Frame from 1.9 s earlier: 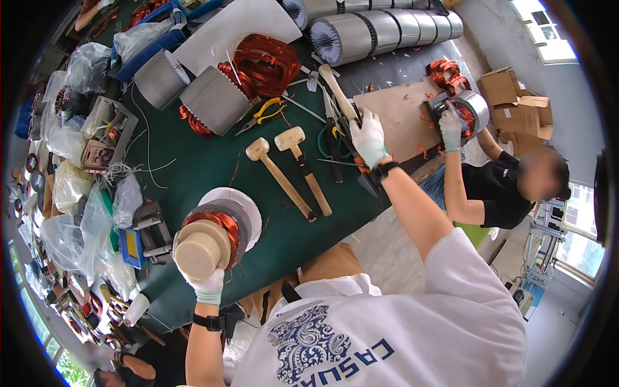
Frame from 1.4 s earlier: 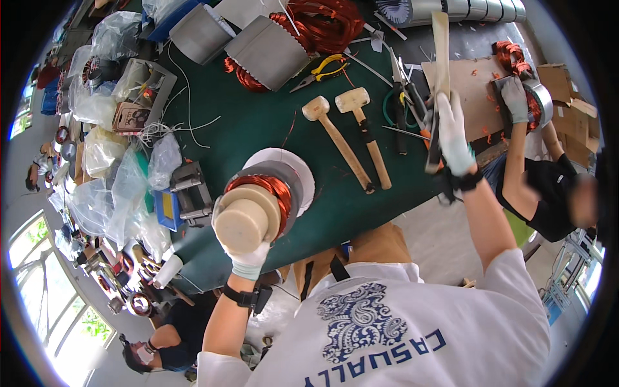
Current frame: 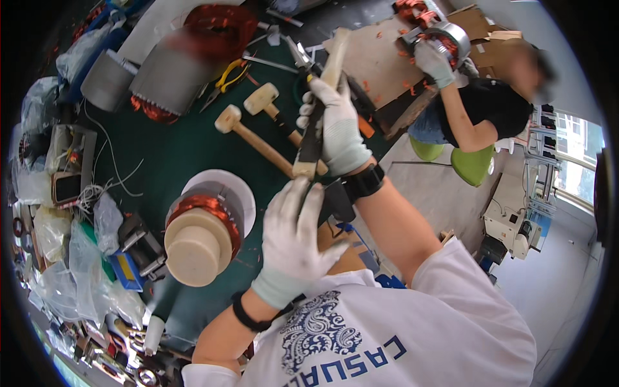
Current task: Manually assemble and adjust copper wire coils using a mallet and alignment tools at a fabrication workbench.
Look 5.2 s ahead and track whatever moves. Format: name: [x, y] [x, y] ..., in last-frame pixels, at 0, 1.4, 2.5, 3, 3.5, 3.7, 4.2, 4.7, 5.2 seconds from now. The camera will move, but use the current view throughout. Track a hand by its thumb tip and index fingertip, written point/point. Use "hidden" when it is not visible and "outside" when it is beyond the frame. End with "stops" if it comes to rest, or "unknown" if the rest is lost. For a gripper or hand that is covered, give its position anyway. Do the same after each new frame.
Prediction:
long cream paddle with black-taped grip: [322, 102] [227, 255] [323, 116] [233, 157] [227, 208] [305, 122] [224, 177] [216, 205] [291, 119]
left hand: [345, 241]/[327, 199] [349, 262]/[362, 249] [217, 261]/[181, 236] [230, 268]/[203, 236] [228, 269]/[222, 242] [225, 275]/[224, 253] [222, 270]/[217, 246] [220, 264]/[215, 241] [220, 264]/[208, 242]
right hand: [317, 82]/[327, 72] [229, 294]/[206, 211] [290, 180]/[277, 147] [274, 191]/[258, 160] [275, 222]/[247, 198] [277, 200]/[251, 168] [273, 205]/[238, 166] [270, 203]/[244, 181] [272, 181]/[245, 152]

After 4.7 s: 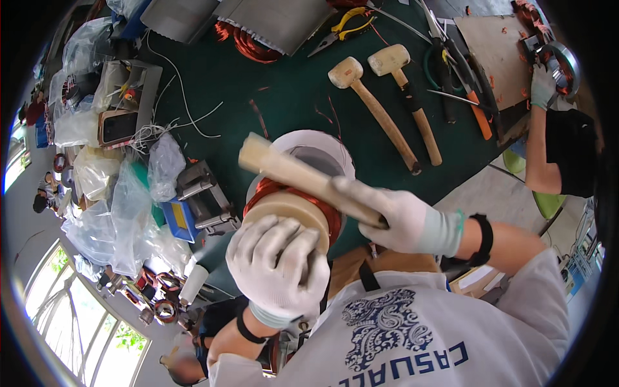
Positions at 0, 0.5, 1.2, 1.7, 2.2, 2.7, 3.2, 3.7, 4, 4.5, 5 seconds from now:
stator with copper windings: [295, 193] [293, 189] [297, 189] [297, 192] [301, 189] [301, 189] [311, 181] [263, 188] [321, 254] [323, 179] [301, 187]
beige stepped forming plug: [287, 227] [285, 226] [290, 220] [292, 228] [283, 266] [231, 280] stops
long cream paddle with black-taped grip: [317, 184] [427, 100] [317, 176] [306, 157] [378, 91] [396, 93] stops
left hand: [306, 255]/[311, 232] [307, 255]/[300, 230] [324, 252]/[328, 234] [324, 274]/[332, 261] [303, 296]/[267, 280] [232, 286]/[211, 286] [359, 203]/[335, 213] [241, 190]/[238, 205] [284, 279]/[290, 277] [319, 226]/[317, 213] [261, 231]/[246, 197]
right hand: [379, 191]/[362, 162] [386, 165]/[363, 124] [379, 214]/[340, 176] [364, 173]/[314, 154] [416, 118]/[392, 78] [371, 184]/[355, 172] [356, 193]/[350, 181] [311, 163]/[286, 167] [361, 211]/[348, 231] [313, 242]/[327, 217] [381, 250]/[370, 251]

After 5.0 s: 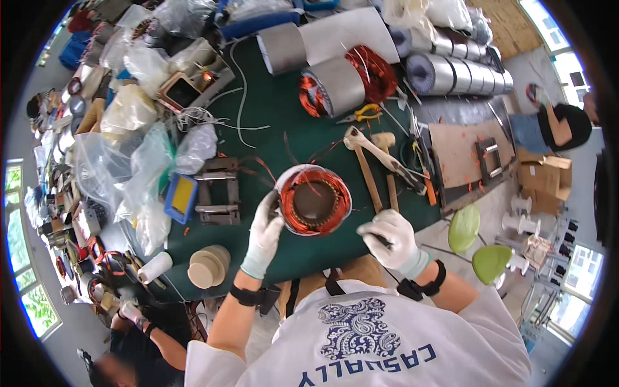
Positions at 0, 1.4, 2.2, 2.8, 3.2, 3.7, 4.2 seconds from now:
mallet with plain wooden handle: [367, 172] [367, 172] [372, 167] [349, 255] [351, 245] [351, 176] [474, 92]
left hand: [282, 216]/[275, 192] [344, 215]/[327, 195] [334, 231]/[332, 214] [284, 233]/[279, 215] [287, 231]/[279, 214] [280, 233]/[276, 215] [280, 230]/[276, 211]
right hand: [368, 235]/[363, 232] [365, 216]/[363, 202] [374, 193]/[381, 170] [423, 191]/[408, 188] [427, 178]/[415, 179] [419, 200]/[410, 200] [461, 152]/[439, 153]

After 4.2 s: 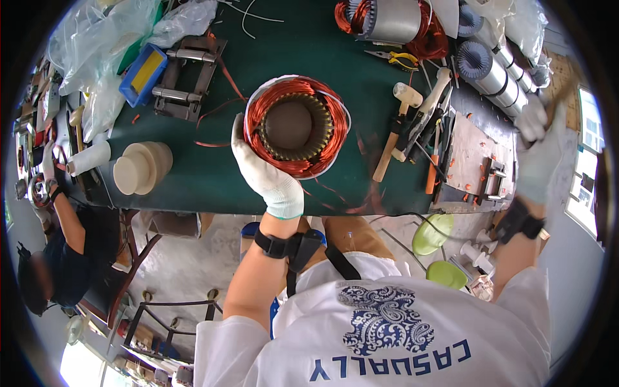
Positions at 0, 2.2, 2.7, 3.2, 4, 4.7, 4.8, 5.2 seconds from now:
beige stepped forming plug: [142, 168] [142, 168] [142, 168] [142, 168] [146, 175] [150, 181] [158, 187] [317, 131]
mallet with plain wooden handle: [561, 92] hidden hidden [359, 149] [422, 184] [362, 126] [348, 103] [348, 103]
left hand: [237, 139]/[243, 113] [225, 146]/[234, 119] [239, 144]/[237, 114] [262, 140]/[238, 112] outside [141, 188]/[123, 165] [137, 204]/[121, 172] [305, 153]/[313, 84]
right hand: [502, 146]/[477, 133] [484, 56]/[462, 40] [502, 51]/[479, 35] [428, 160]/[424, 156] [413, 226]/[408, 236] [371, 189]/[382, 167] [371, 189]/[379, 169] [379, 194]/[373, 189]

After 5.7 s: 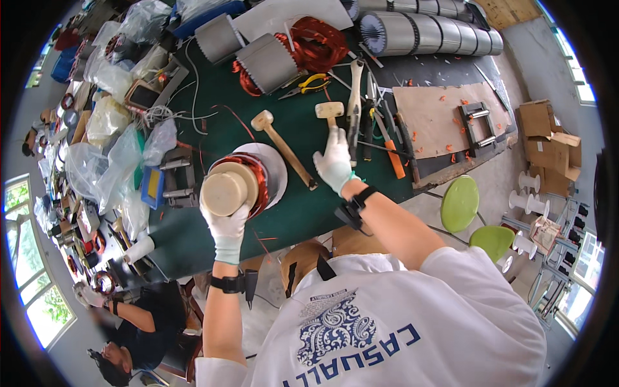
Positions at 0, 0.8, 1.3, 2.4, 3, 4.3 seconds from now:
mallet with black-taped handle: [333, 131] [273, 192] [329, 129] [325, 120] [347, 111] [303, 123]
long cream paddle with black-taped grip: [354, 108] [354, 108] [354, 108] [354, 108] [354, 108] [345, 145]
left hand: [244, 203]/[209, 182] [259, 190]/[216, 171] [257, 230]/[265, 221] [222, 153]/[232, 150] [72, 244]/[76, 246] [232, 208]/[239, 193]
right hand: [320, 152]/[335, 124] [286, 213]/[293, 202] [340, 151]/[342, 131] [267, 145]/[267, 146] [352, 150]/[357, 133] [332, 176]/[344, 154]

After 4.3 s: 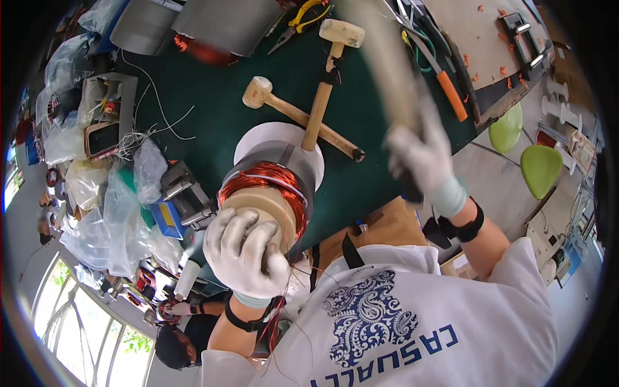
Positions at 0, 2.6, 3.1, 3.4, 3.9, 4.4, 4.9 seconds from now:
stator with copper windings: [270, 189] [258, 176] [255, 183] [253, 179] [254, 188] [243, 188] [245, 213]
beige stepped forming plug: [256, 223] [252, 207] [251, 211] [253, 210] [257, 216] [247, 228] [217, 299]
long cream paddle with black-taped grip: [399, 97] [377, 63] [245, 102] [245, 129] [251, 166] [218, 81] [342, 55]
left hand: [269, 245]/[270, 224] [294, 247]/[286, 227] [299, 239]/[293, 225] [301, 246]/[296, 227] [305, 247]/[302, 231] [284, 255]/[263, 229] [255, 307]/[192, 290]
right hand: [391, 147]/[396, 105] [352, 113]/[338, 72] [331, 116]/[286, 90] [321, 111]/[283, 85] [315, 123]/[264, 117] [292, 104]/[236, 99] [383, 100]/[358, 73]

